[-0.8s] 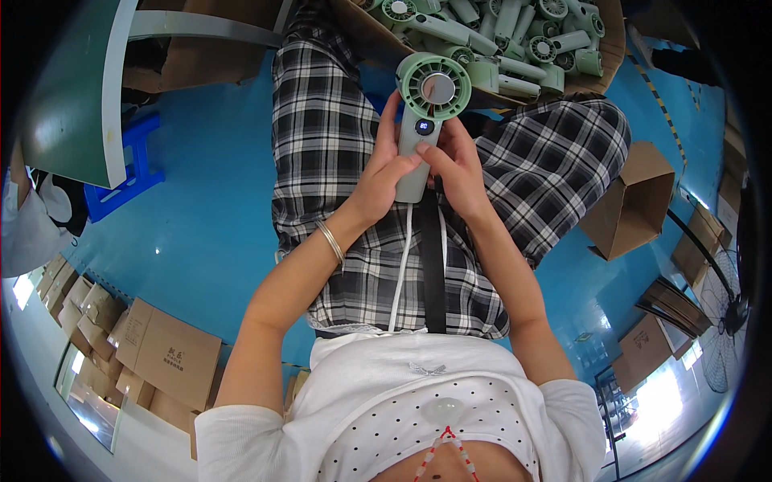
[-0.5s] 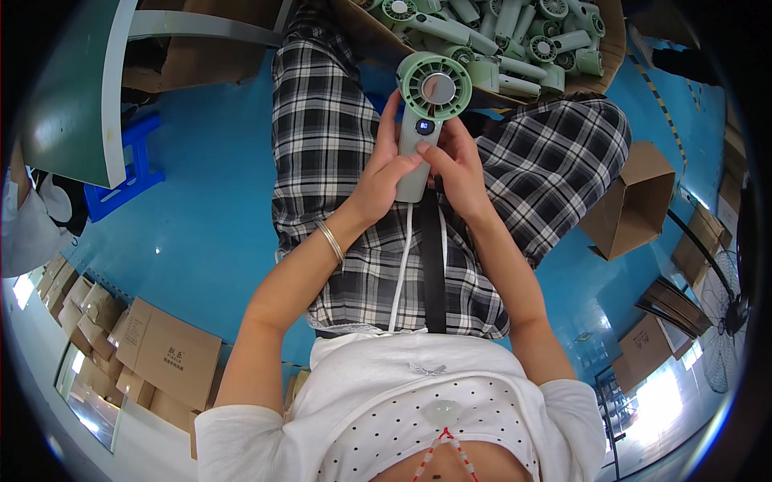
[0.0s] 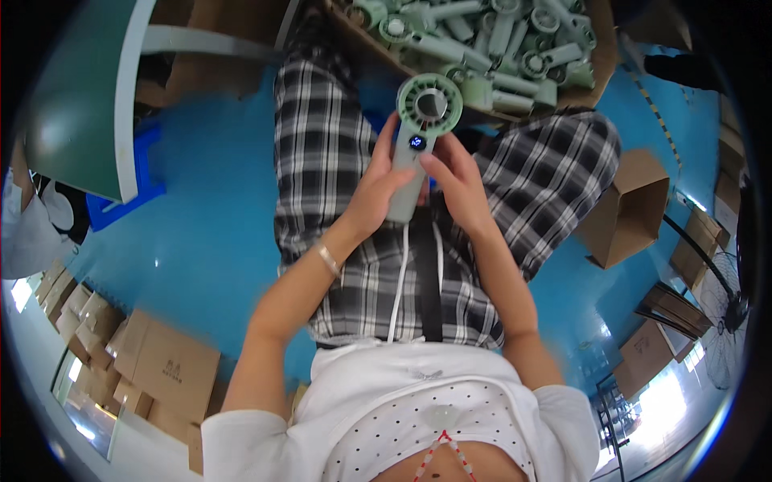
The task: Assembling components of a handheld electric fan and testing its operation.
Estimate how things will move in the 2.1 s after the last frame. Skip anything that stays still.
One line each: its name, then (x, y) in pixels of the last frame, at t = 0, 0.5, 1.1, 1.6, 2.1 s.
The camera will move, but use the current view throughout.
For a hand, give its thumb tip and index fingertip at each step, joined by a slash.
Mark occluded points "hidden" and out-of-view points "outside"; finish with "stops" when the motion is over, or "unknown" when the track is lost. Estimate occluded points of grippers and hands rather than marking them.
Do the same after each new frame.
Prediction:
pale green handheld fan: (417, 142) (464, 128) hidden hidden hidden
left hand: (411, 171)/(394, 116) (395, 94)/(410, 80) (330, 64)/(312, 55) (321, 62)/(306, 61) (286, 66)/(277, 67)
right hand: (423, 160)/(429, 129) (505, 151)/(485, 103) unknown

